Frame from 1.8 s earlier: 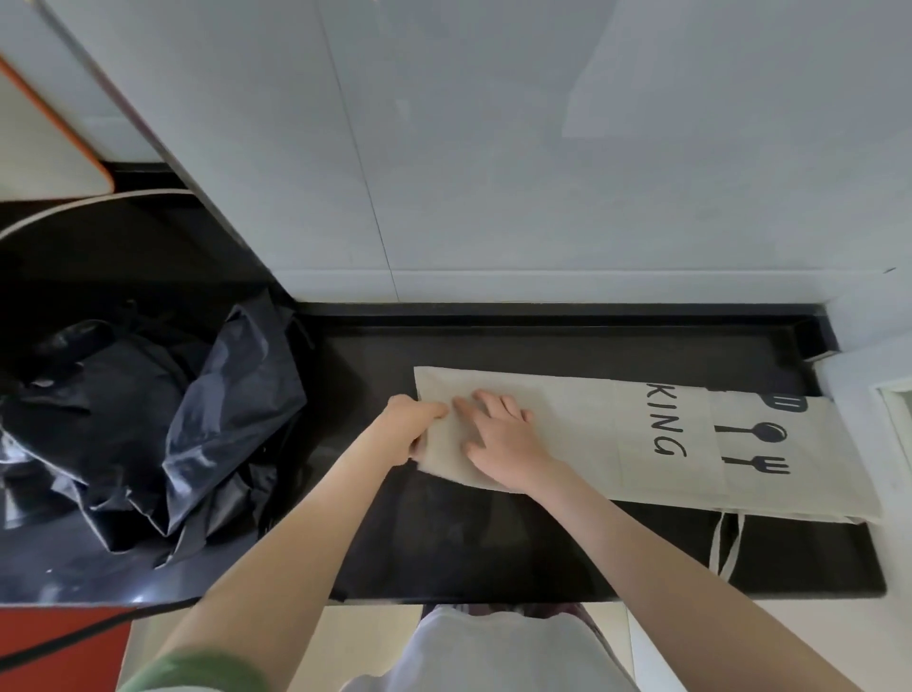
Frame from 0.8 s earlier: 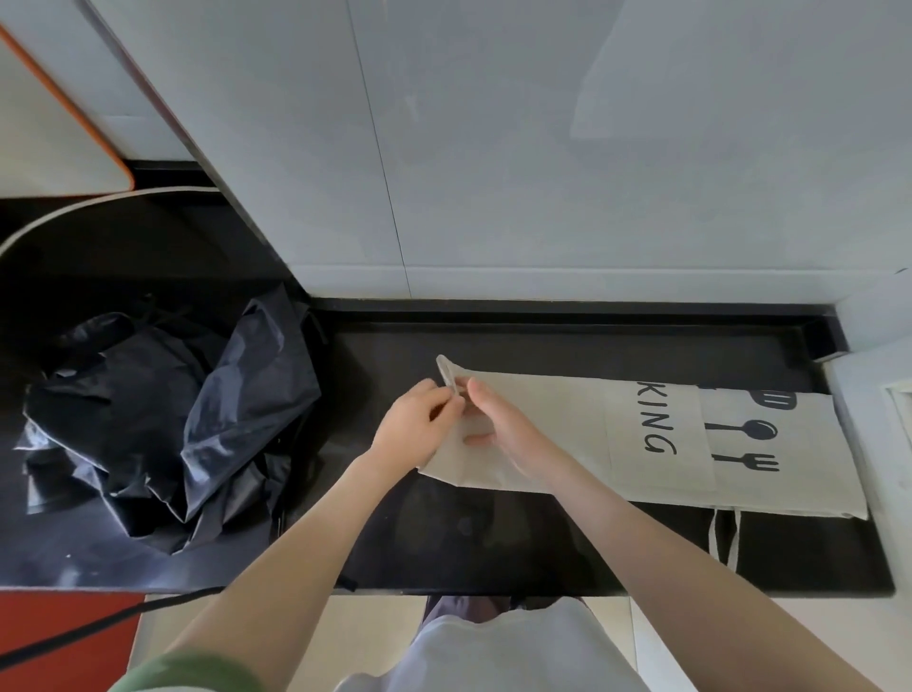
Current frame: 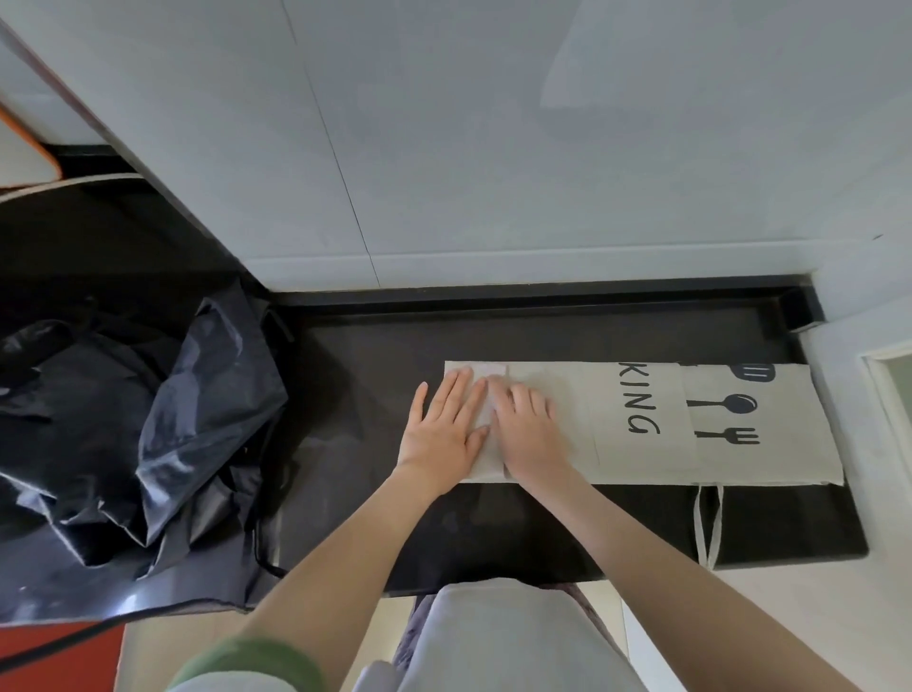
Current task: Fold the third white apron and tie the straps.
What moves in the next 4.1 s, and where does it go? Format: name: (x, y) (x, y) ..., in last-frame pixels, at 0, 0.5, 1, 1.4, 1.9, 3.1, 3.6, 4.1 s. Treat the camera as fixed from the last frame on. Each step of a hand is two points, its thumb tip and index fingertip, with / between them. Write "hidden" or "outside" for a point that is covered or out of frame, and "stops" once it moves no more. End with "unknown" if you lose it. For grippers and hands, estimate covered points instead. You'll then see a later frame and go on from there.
white apron with cutlery print: (641, 424) (645, 424) (653, 425) (669, 428) (666, 426) (676, 435) (672, 432) (667, 424)
left hand: (485, 424)/(479, 377) (461, 396)/(457, 411) (485, 388)/(459, 376) (528, 377)/(539, 375) (518, 417)/(541, 373) (557, 381)/(565, 400) (564, 418)/(598, 375) (596, 432)/(605, 383)
right hand: (491, 453)/(499, 397) (487, 437)/(483, 380) (487, 413)/(497, 389) (515, 399)/(513, 422) (541, 411)/(545, 417) (565, 390)/(556, 389) (582, 426)/(607, 394) (593, 433)/(606, 387)

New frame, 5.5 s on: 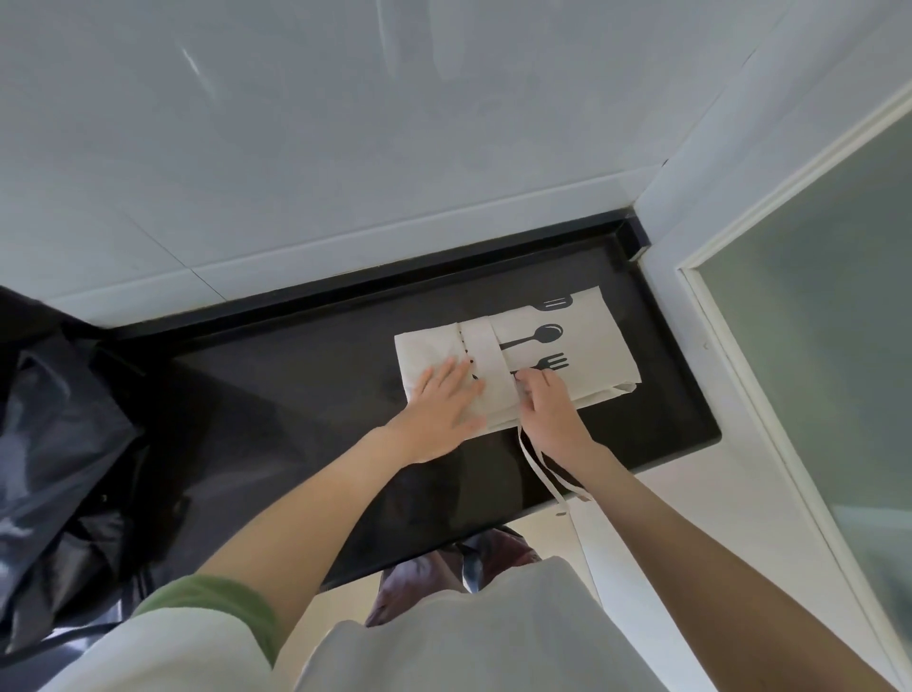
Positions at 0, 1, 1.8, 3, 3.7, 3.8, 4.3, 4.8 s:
white apron with cutlery print: (517, 364) (524, 359) (522, 360) (498, 400) (501, 397) (501, 398) (499, 393) (503, 362)
left hand: (481, 412)/(479, 372) (459, 365)/(438, 342) (484, 390)/(503, 351) (504, 391)/(514, 345) (512, 386)/(505, 339) (512, 385)/(502, 336) (497, 401)/(495, 380) (482, 382)/(469, 373)
right hand: (523, 397)/(516, 378) (472, 372)/(459, 365) (508, 371)/(499, 355) (535, 363)/(537, 368) (519, 399)/(515, 369) (524, 399)/(526, 368) (515, 465)/(484, 416) (522, 368)/(523, 360)

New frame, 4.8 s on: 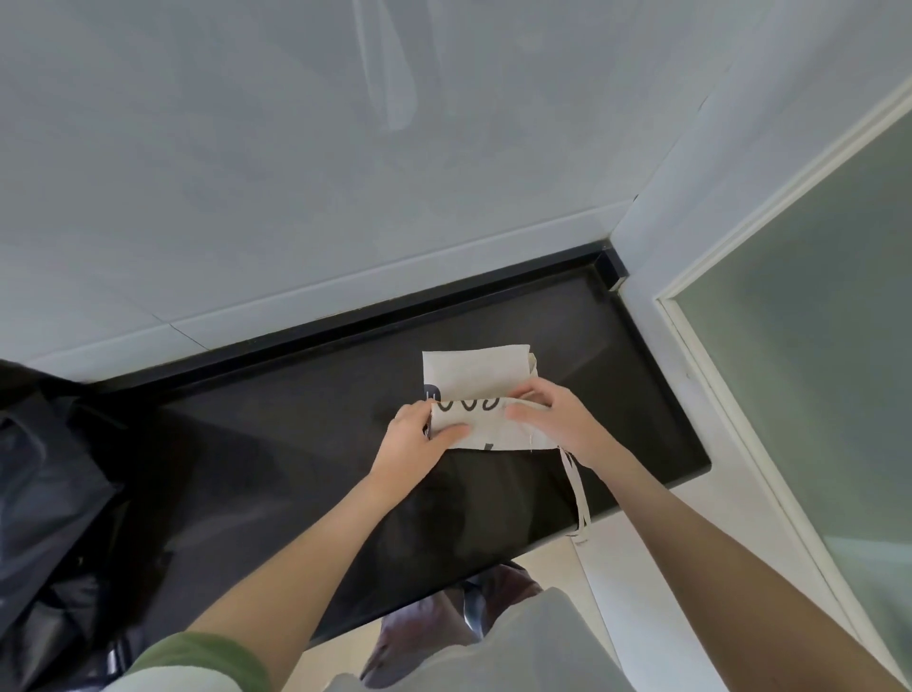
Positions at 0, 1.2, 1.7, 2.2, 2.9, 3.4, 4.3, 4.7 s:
white apron with cutlery print: (484, 399) (477, 393) (474, 400) (469, 406) (469, 392) (474, 384) (476, 378) (475, 375)
left hand: (464, 422)/(452, 412) (459, 364)/(449, 358) (438, 369)/(462, 364) (426, 355)/(432, 370) (434, 400)/(445, 377) (463, 413)/(463, 391) (449, 349)/(450, 362) (459, 350)/(442, 345)
right hand: (504, 405)/(505, 396) (504, 388)/(495, 334) (488, 372)/(479, 363) (463, 457)/(457, 380) (488, 455)/(476, 399) (495, 405)/(485, 386) (498, 360)/(491, 366) (496, 348)/(502, 358)

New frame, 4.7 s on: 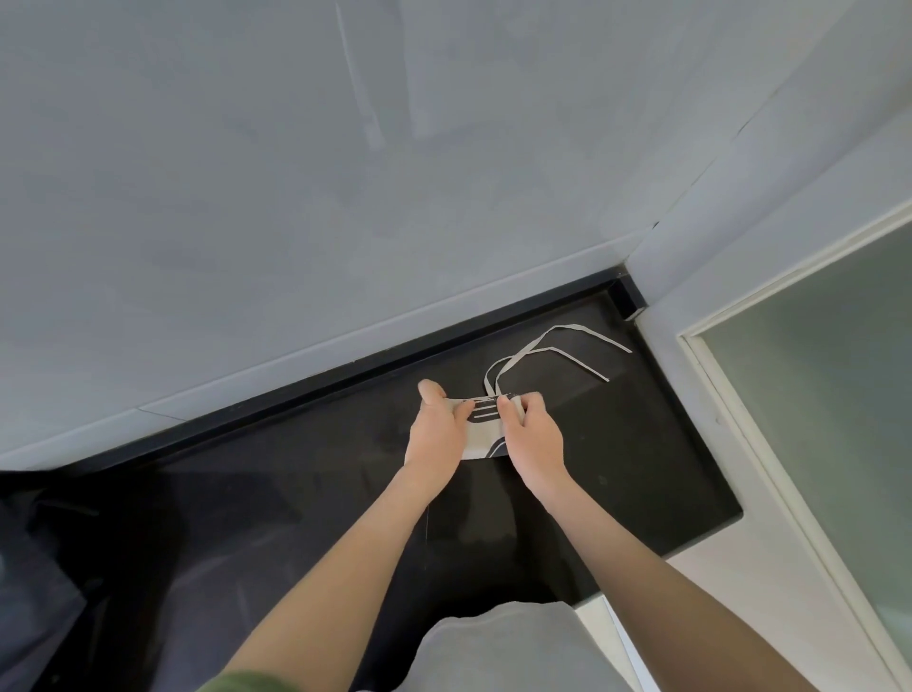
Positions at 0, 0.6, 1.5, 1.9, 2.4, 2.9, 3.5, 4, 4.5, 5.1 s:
white apron with cutlery print: (483, 427) (486, 436) (509, 400) (503, 432) (468, 418) (471, 431) (496, 485) (487, 454) (444, 477) (444, 476)
left hand: (465, 400)/(446, 395) (491, 419)/(456, 391) (478, 391)/(491, 381) (477, 400)/(473, 405) (435, 395)/(430, 385) (422, 391)/(425, 382) (491, 407)/(509, 405) (444, 395)/(473, 392) (403, 495)/(392, 495) (431, 497)/(434, 489)
right hand: (505, 396)/(511, 403) (497, 399)/(515, 396) (540, 378)/(545, 364) (538, 422)/(492, 390) (533, 450)/(467, 455) (487, 456)/(488, 456) (458, 431)/(449, 410) (492, 406)/(484, 425) (530, 483)/(484, 469) (484, 486)/(489, 493)

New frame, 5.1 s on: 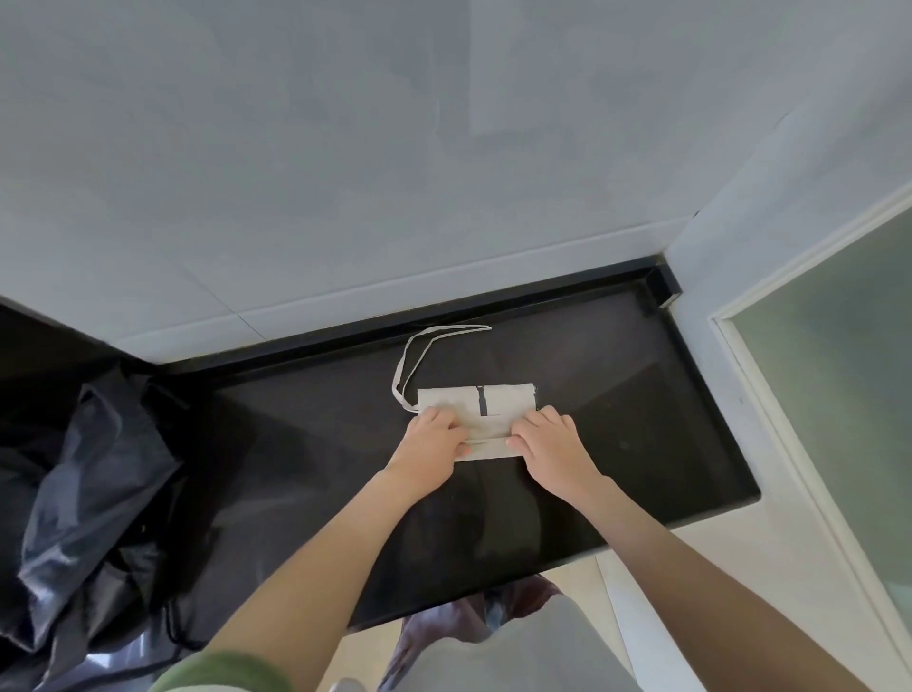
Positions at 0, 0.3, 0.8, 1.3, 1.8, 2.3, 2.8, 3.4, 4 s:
left hand: (465, 435)/(467, 433) (462, 432)/(455, 427) (458, 485)/(463, 464) (470, 460)/(474, 422) (458, 428)/(471, 427) (454, 410)/(459, 417) (440, 399)/(431, 403) (451, 389)/(434, 385) (454, 399)/(454, 408)
right hand: (513, 432)/(517, 442) (514, 436)/(523, 422) (513, 437)/(538, 427) (469, 465)/(470, 450) (503, 434)/(494, 424) (497, 401)/(487, 403) (488, 387)/(493, 388) (488, 383)/(505, 375) (487, 381)/(490, 372)

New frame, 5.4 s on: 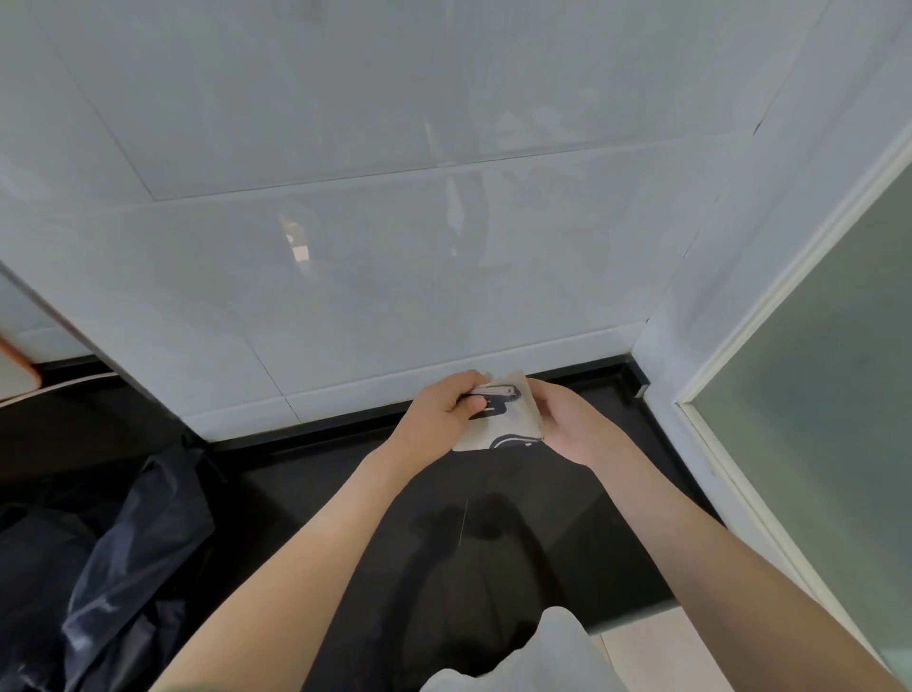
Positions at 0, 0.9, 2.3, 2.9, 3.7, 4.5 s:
white apron with cutlery print: (497, 415) (487, 476) (483, 413) (487, 371) (455, 377) (427, 439)
left hand: (476, 396)/(492, 397) (488, 452)/(489, 430) (465, 401)/(469, 363) (459, 357)/(434, 339) (426, 368)/(409, 364) (404, 441)/(398, 439)
right hand: (510, 377)/(483, 398) (513, 440)/(526, 448) (504, 376)/(513, 405) (490, 402)/(475, 408) (484, 392)/(492, 414) (457, 442)/(452, 452)

